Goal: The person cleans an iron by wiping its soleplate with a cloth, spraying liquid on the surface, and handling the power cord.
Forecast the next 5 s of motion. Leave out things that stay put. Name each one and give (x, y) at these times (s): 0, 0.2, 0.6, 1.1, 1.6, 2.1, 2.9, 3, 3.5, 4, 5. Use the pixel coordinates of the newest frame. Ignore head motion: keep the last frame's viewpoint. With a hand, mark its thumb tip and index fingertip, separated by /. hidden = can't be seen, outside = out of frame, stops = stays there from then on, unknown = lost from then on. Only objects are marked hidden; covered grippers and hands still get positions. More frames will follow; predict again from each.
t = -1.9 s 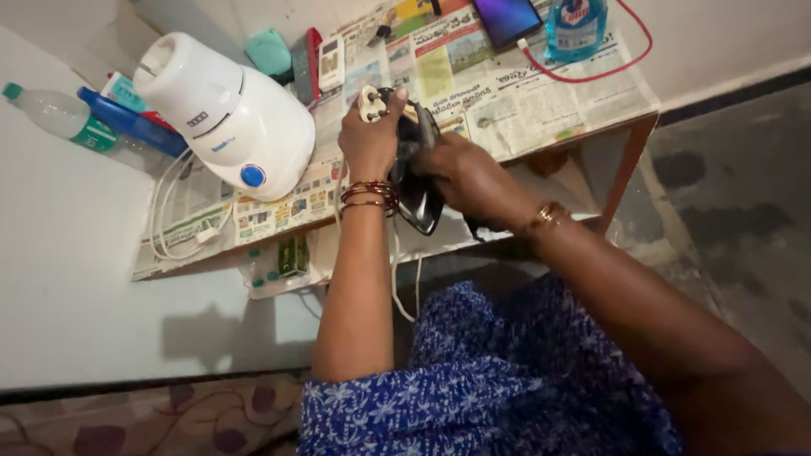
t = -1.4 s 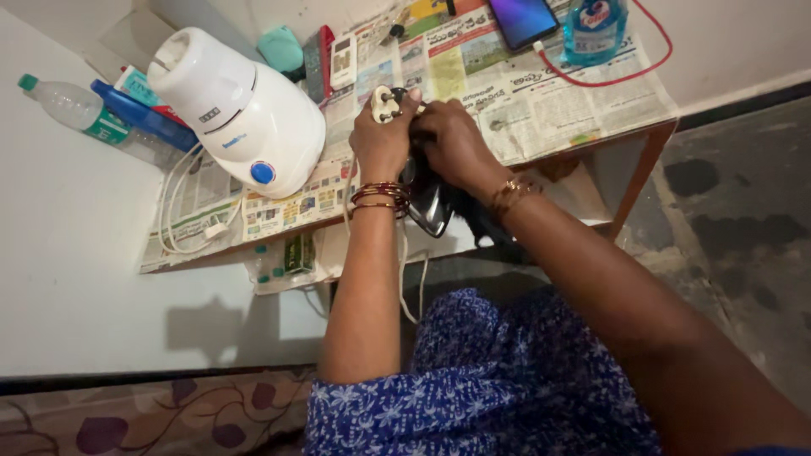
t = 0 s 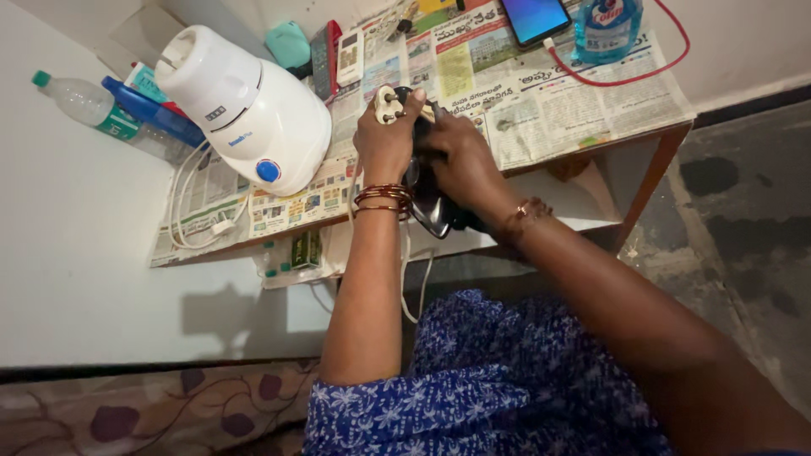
black cleaning cloth: (461, 210) (462, 202) (480, 195) (471, 194) (477, 196) (475, 204) (476, 201) (477, 200) (479, 197) (456, 197) (478, 215)
left hand: (421, 95)/(404, 101) (421, 93)/(404, 101) (413, 83)/(403, 105) (411, 80)/(405, 101) (407, 80)/(400, 95) (410, 83)/(406, 108) stops
right hand: (431, 159)/(423, 148) (431, 143)/(424, 138) (454, 132)/(451, 121) (437, 120)/(435, 109) (423, 110)/(417, 99) (429, 117)/(430, 107) (418, 98)/(419, 88) (416, 96)/(418, 87) (451, 128)/(448, 123) (454, 205)/(452, 193) (468, 194)/(467, 183)

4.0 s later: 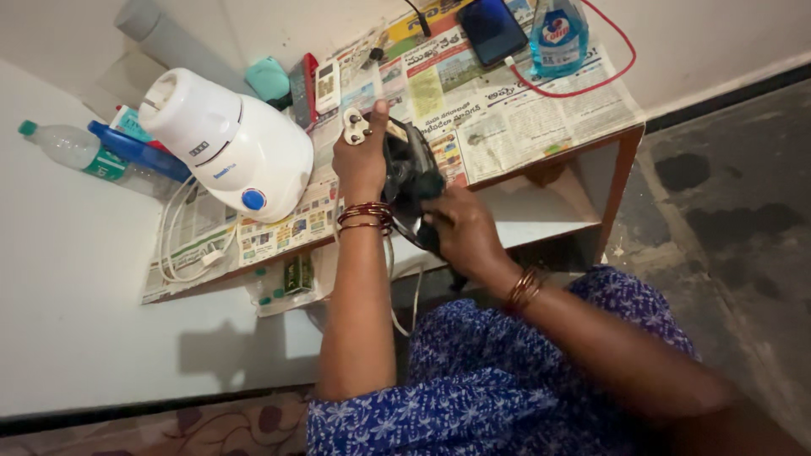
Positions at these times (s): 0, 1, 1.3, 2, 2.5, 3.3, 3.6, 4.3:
black and chrome clothes iron: (405, 177) (404, 182) (406, 178) (412, 180) (370, 186) (381, 179) (360, 199) (374, 171)
black cleaning cloth: (431, 210) (455, 226) (514, 302) (535, 320) (518, 304) (442, 349) (446, 351) (464, 370)
iron's white plug and cord: (355, 125) (359, 124) (360, 118) (363, 118) (388, 309) (424, 339) (425, 337) (451, 344)
left hand: (384, 106)/(376, 122) (383, 106)/(373, 119) (384, 106)/(371, 117) (384, 108)/(370, 117) (417, 311)/(414, 265) (439, 338)/(441, 335) (441, 332)/(437, 340) (468, 353)/(458, 353)
right hand: (430, 218)/(427, 207) (444, 207)/(442, 196) (506, 271)/(504, 260) (539, 289)/(535, 275) (512, 283)/(509, 269) (343, 141)/(338, 130) (304, 177)/(314, 170) (360, 159)/(369, 114)

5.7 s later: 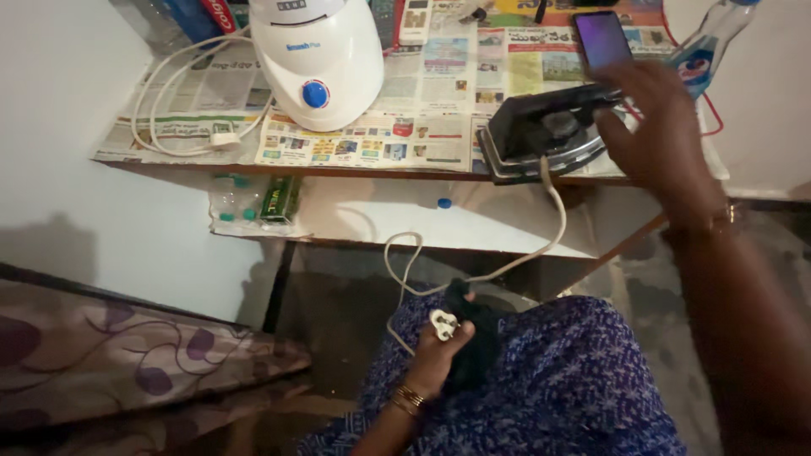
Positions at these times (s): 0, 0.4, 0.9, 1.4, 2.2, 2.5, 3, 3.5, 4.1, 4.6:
black and chrome clothes iron: (547, 132) (547, 132) (547, 132) (547, 132) (535, 132) (537, 132) (536, 134) stops
black cleaning cloth: (473, 342) (552, 347) (550, 340) (430, 218) (491, 174) (493, 170) (458, 119) (458, 154) (478, 166) (480, 176)
iron's white plug and cord: (444, 324) (526, 336) (554, 389) stops
left hand: (469, 330)/(463, 318) (541, 374)/(544, 340) (547, 360)/(560, 308) (435, 213)/(406, 182) (526, 195)/(482, 153) (514, 161)/(472, 123) (457, 121)/(436, 90) (472, 186)/(467, 140) (471, 156)/(465, 116) (481, 207)/(481, 167)
right hand: (599, 124)/(594, 89) (542, 323)/(534, 300) (574, 299)/(555, 287) (589, 26)/(585, 15) (550, 61)/(553, 65) (558, 57)/(560, 69) (563, 55)/(564, 67) (556, 59)/(555, 68) (555, 61)/(559, 74) (556, 65)/(557, 77)

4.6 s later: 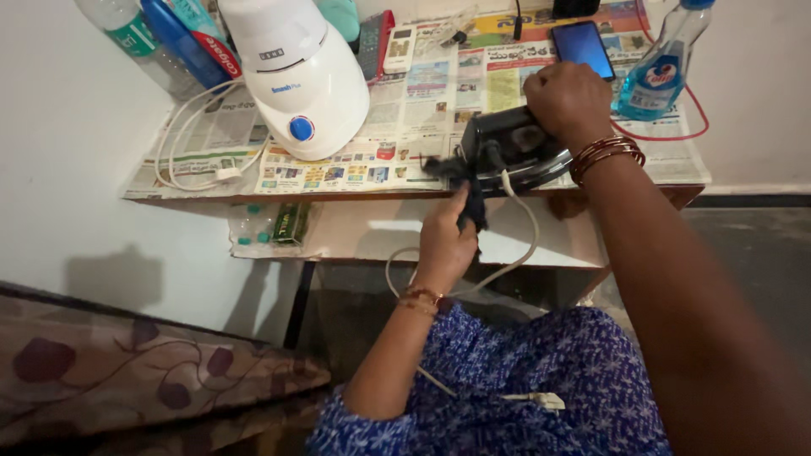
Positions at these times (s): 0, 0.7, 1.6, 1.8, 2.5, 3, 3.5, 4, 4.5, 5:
black cleaning cloth: (465, 190) (449, 156) (479, 180) (478, 197) (493, 205) (486, 192) (482, 192) (492, 194) (509, 199) (511, 235)
left hand: (467, 220)/(465, 181) (452, 191)/(461, 162) (504, 211)/(492, 185) (510, 213)/(506, 179) (487, 203)/(501, 178) (545, 204)/(558, 168) (555, 195)/(564, 161) (531, 214)/(547, 168) (531, 199)/(546, 169) (499, 203)/(513, 174)

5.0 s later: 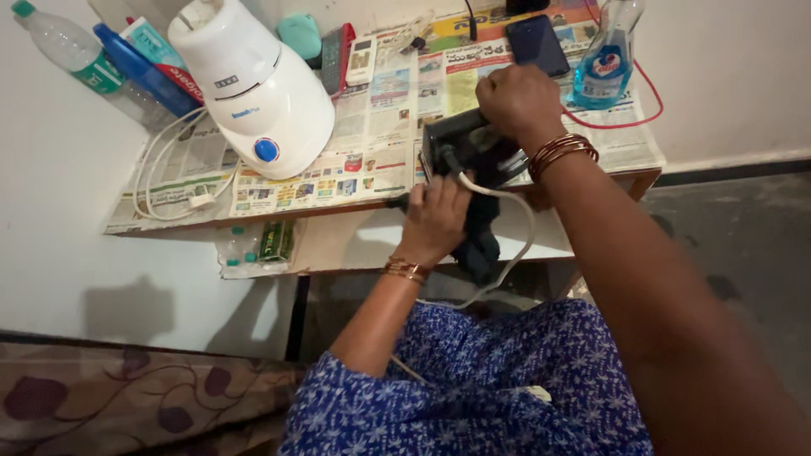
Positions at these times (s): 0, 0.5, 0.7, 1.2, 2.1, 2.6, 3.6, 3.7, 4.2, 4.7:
black cleaning cloth: (474, 231) (492, 211) (485, 213) (479, 227) (526, 217) (437, 210) (495, 204) (497, 209) (423, 255) (490, 323)
left hand: (459, 200)/(468, 171) (508, 196)/(490, 155) (535, 210)/(514, 148) (468, 197)/(478, 163) (518, 198)/(526, 161) (427, 219)/(448, 197) (498, 222)/(504, 187) (492, 227)/(492, 191) (422, 262)/(413, 248) (466, 304)/(477, 287)
right hand: (485, 77)/(494, 93) (486, 77)/(494, 94) (485, 76)/(494, 92) (482, 78)/(491, 93) (485, 78)/(495, 92) (485, 76)/(494, 91) (488, 75)/(496, 92) (486, 77)/(495, 93) (486, 77)/(495, 74) (483, 307)/(472, 270)

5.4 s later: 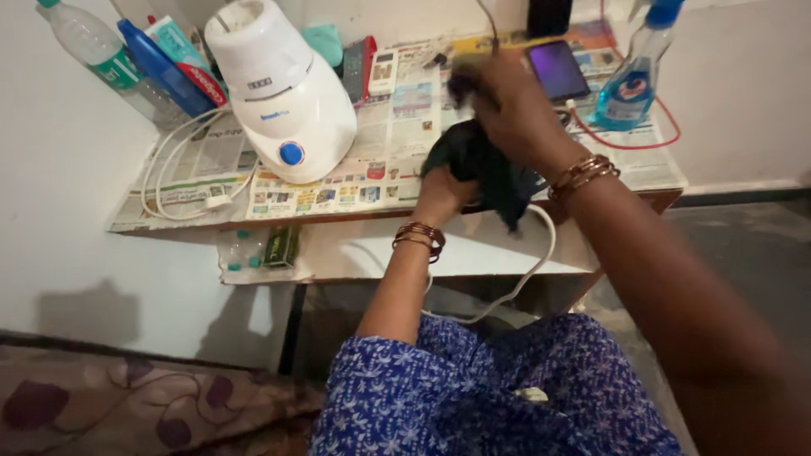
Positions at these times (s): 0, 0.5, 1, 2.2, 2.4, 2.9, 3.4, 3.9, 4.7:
black and chrome clothes iron: (513, 158) (526, 148) (507, 156) (520, 159) (518, 155) (523, 161) (516, 163) (520, 162) (538, 164)
black cleaning cloth: (487, 158) (494, 190) (526, 165) (529, 200) (513, 191) (527, 210) (561, 169) (508, 203) (515, 351)
left hand: (487, 179)/(473, 152) (481, 180)/(472, 167) (511, 178)/(473, 155) (499, 183)/(470, 149) (492, 185)/(466, 150) (500, 191)/(474, 151) (478, 190)/(460, 144) (478, 186)/(467, 144) (469, 215)/(453, 189)
right hand: (469, 91)/(466, 66) (437, 141)/(453, 138) (536, 93)/(543, 104) (545, 206)/(538, 168) (513, 191)/(513, 150) (547, 230)/(529, 196) (565, 193)/(577, 147) (495, 229)/(498, 200) (525, 359)/(527, 335)

